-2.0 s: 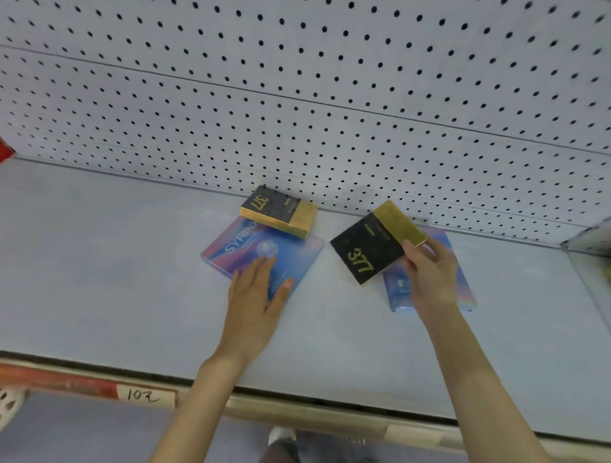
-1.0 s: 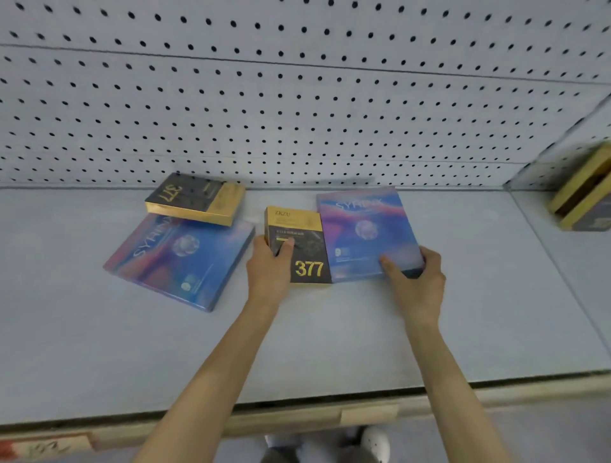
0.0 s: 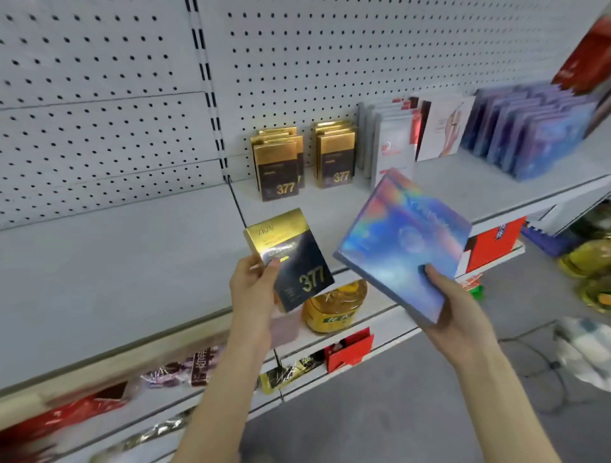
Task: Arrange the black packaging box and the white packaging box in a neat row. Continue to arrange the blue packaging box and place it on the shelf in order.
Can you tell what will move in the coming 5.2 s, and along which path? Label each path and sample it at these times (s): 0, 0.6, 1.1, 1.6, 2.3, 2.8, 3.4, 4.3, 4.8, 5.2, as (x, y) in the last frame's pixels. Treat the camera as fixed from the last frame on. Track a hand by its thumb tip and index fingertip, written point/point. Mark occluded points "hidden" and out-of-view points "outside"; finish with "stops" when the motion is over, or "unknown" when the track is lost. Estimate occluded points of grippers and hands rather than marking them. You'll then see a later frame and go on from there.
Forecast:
black and gold 377 box: (289, 259) (291, 181) (289, 172) stops
blue SYRINX box: (406, 244) (372, 182) (366, 186) (422, 198) (568, 204) (569, 176) (518, 168) (502, 162) (502, 162) hidden
left hand: (276, 258)/(272, 253) (285, 182)/(279, 175) (282, 174)/(274, 175) (406, 186)/(398, 180) (592, 198)/(586, 187) (594, 166)/(601, 153) (568, 145)/(552, 140) (607, 160)/(582, 156) outside (583, 329)/(564, 323)
right hand: (419, 269)/(408, 253) (385, 176)/(381, 183) (375, 184)/(374, 179) (439, 192)/(441, 188) outside outside (579, 142)/(584, 131) (596, 158)/(598, 148) (601, 233)/(583, 214) (548, 286)/(509, 263)

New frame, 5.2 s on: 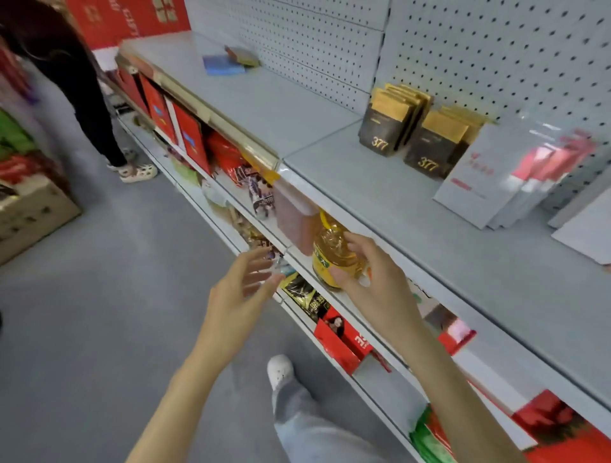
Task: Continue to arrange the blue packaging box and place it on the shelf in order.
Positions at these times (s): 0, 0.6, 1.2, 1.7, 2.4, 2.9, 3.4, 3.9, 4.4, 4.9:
black and gold 377 box: (243, 57) (243, 57) (243, 57) (243, 57) (243, 57) (243, 57) (243, 57) (240, 57) (246, 76) (222, 57)
blue SYRINX box: (222, 65) (222, 65) (222, 65) (222, 65) (213, 57) (194, 65) (193, 61) (202, 75) (214, 81) (208, 75)
left hand: (280, 275)/(277, 250) (171, 155)/(169, 142) (145, 87)/(145, 75) (173, 62)/(174, 54) (193, 47)/(199, 47) (187, 39)/(194, 48) (187, 37)/(192, 37) (230, 36)/(235, 39) (234, 66)/(246, 62) (219, 42)/(223, 46)
right hand: (330, 265)/(341, 230) (205, 139)/(214, 119) (171, 78)/(183, 70) (206, 68)/(221, 71) (205, 53)/(210, 61) (194, 58)/(200, 59) (192, 54)/(204, 59) (192, 65)/(194, 66) (191, 75)/(202, 79) (170, 57)/(199, 87)

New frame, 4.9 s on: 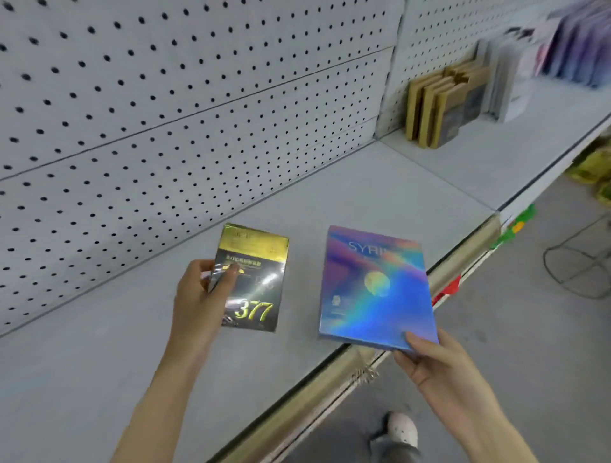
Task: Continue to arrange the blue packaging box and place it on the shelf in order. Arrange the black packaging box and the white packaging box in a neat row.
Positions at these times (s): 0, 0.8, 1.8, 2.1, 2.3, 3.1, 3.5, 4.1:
black and gold 377 box: (249, 278) (511, 161) (516, 79) (536, 72) hidden hidden hidden hidden
blue SYRINX box: (376, 288) (610, 118) (558, 76) (599, 77) (609, 77) outside outside outside
left hand: (241, 265)/(230, 267) (501, 160)/(496, 158) (509, 94)/(512, 92) (601, 79)/(575, 91) (610, 80)/(587, 83) outside outside outside
right hand: (408, 356)/(391, 318) outside (586, 88)/(561, 82) outside/(594, 86) outside/(609, 77) outside outside outside

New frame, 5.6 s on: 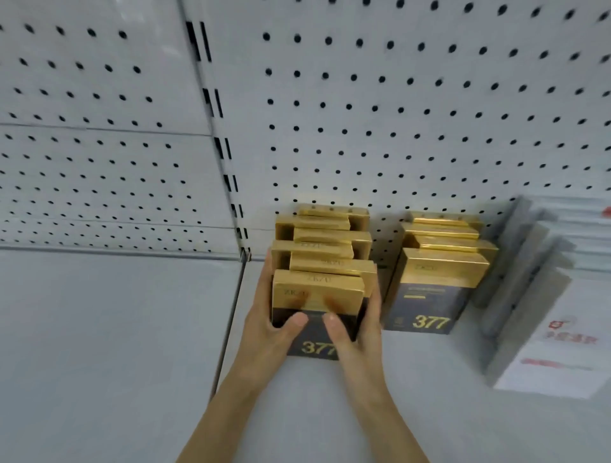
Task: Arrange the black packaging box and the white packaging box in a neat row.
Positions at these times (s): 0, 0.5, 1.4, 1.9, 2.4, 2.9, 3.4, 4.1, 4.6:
black and gold 377 box: (334, 268) (318, 265) (318, 266) (317, 266) (314, 261) (329, 272) hidden hidden hidden
black and gold 377 box: (317, 311) (314, 316) (315, 317) (316, 317) (311, 316) (316, 325) stops
long row of black and gold boxes: (323, 239) (321, 236) (319, 234) (317, 233) (314, 231) (309, 239) stops
short row of black and gold boxes: (437, 277) (437, 277) (437, 277) (437, 277) (437, 277) (437, 277) (435, 283) (418, 279) (416, 279)
left hand: (314, 308)/(281, 263) (298, 293)/(273, 257) unknown
right hand: (321, 313)/(368, 263) (338, 301)/(368, 252) unknown

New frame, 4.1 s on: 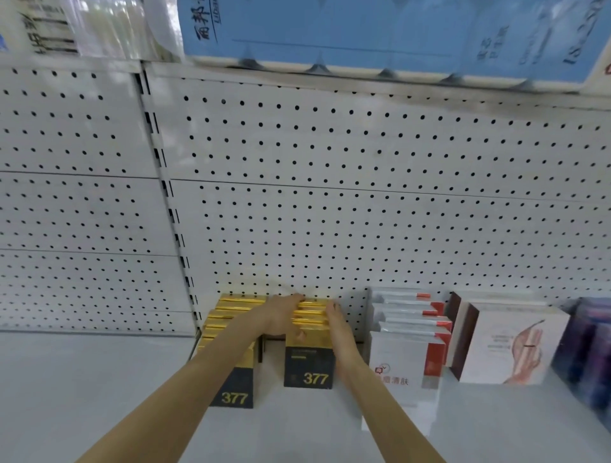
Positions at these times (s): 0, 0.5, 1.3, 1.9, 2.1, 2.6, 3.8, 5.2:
row of white and red boxes: (406, 355) (406, 355) (397, 366) (380, 367) (377, 367) (384, 367) (382, 359) (346, 353)
white boxes with serum picture: (508, 342) (508, 342) (508, 342) (508, 342) (508, 342) (508, 342) (508, 342) (494, 340)
left hand: (306, 334)/(306, 292) (301, 332)/(307, 297) (413, 331)/(370, 286) (382, 299)/(389, 306) (382, 295)/(385, 303) (411, 345)/(381, 308) (382, 392)/(362, 350) (474, 328)/(456, 291)
right hand: (329, 304)/(317, 311) (333, 307)/(321, 315) (441, 314)/(436, 307) (435, 314)/(405, 319) (431, 312)/(403, 314) (432, 354)/(425, 320) (407, 409)/(415, 373) (514, 328)/(522, 310)

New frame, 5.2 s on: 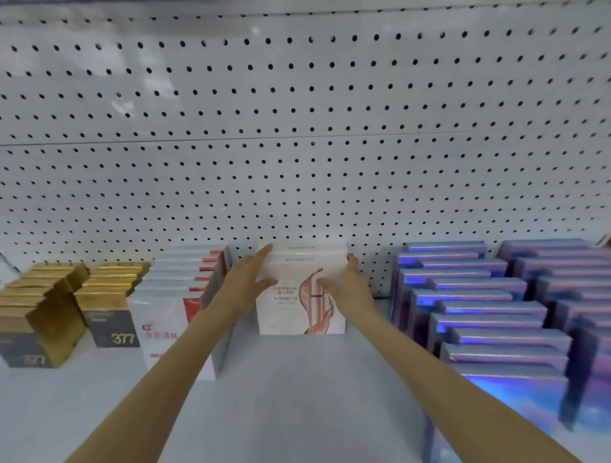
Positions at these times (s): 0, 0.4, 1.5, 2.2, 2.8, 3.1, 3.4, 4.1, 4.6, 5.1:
blue SYRINX box: (501, 406) (501, 406) (493, 422) (493, 426) (493, 418) stops
white boxes with serum picture: (302, 291) (287, 292) stops
row of blue SYRINX boxes: (468, 305) (468, 305) (453, 303) (451, 303) (433, 307) (431, 308) (430, 309) (429, 308) (421, 306) (423, 306)
left hand: (275, 281)/(267, 244) (268, 277)/(266, 241) (489, 390)/(443, 311) (488, 398)/(451, 304) (458, 281)/(409, 246) (468, 286)/(413, 245) (455, 276)/(408, 237) (431, 272)/(397, 243) (411, 270)/(383, 244) (432, 284)/(408, 251)
right hand: (320, 279)/(343, 259) (316, 281)/(333, 253) (515, 390)/(523, 314) (513, 395)/(492, 303) (471, 266)/(484, 237) (454, 266)/(468, 236) (460, 265)/(476, 236) (461, 270)/(464, 249) (450, 262)/(456, 245) (484, 279)/(478, 262)

